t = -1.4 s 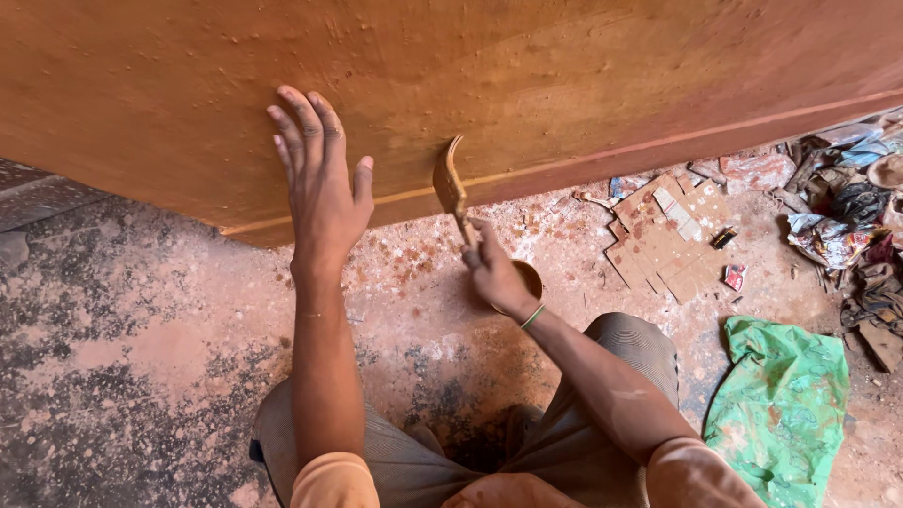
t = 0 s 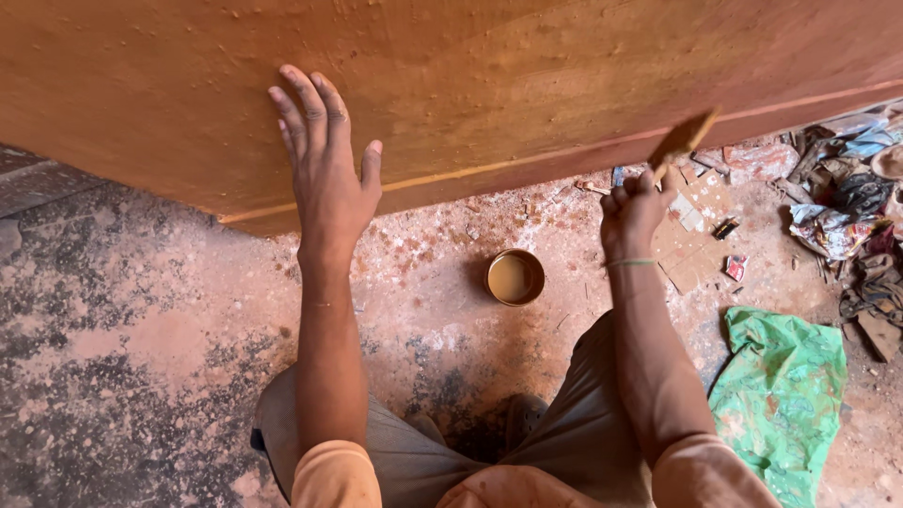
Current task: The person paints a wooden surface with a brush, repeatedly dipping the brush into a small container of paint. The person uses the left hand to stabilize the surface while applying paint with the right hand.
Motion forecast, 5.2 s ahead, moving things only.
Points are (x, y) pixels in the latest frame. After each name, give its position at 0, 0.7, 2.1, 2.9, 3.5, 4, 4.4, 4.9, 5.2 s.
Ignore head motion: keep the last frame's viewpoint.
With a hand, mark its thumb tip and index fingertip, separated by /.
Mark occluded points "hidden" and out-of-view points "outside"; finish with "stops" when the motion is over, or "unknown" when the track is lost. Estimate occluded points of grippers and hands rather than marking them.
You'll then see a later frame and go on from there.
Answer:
wooden-handled paintbrush: (669, 155) (564, 166) (546, 142) (259, 231) (485, 183) (224, 204) (455, 162) (211, 218) (431, 192)
left hand: (377, 144)/(318, 73) (376, 137)/(313, 68) (372, 144)/(319, 70) (321, 250)/(310, 233) (466, 238)/(468, 221) (289, 236)/(264, 213) (426, 225)/(411, 178) (264, 237)/(226, 225) (424, 252)/(419, 223)
right hand: (642, 170)/(650, 159) (567, 185)/(565, 181) (537, 193)/(533, 198) (495, 156)/(499, 127) (511, 139)/(532, 71) (507, 146)/(530, 76) (505, 147)/(525, 80) (502, 144)/(527, 77) (507, 141)/(532, 75)

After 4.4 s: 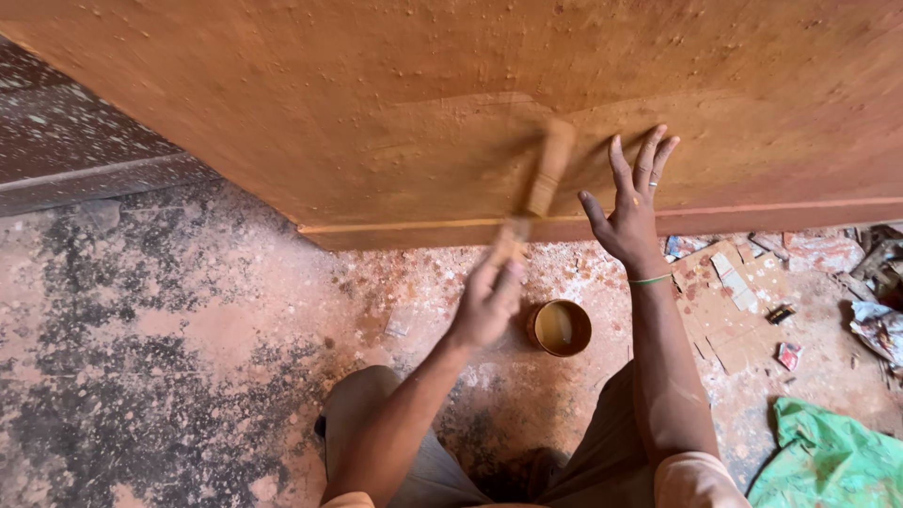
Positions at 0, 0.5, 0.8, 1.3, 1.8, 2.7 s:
wooden-handled paintbrush: (538, 200) (303, 214) (502, 224) (316, 237) (461, 224) (382, 229)
left hand: (501, 253)/(492, 208) (344, 239)/(313, 222) (486, 278)/(484, 250) (357, 260)/(330, 246) (466, 267)/(457, 239) (409, 261)/(395, 238)

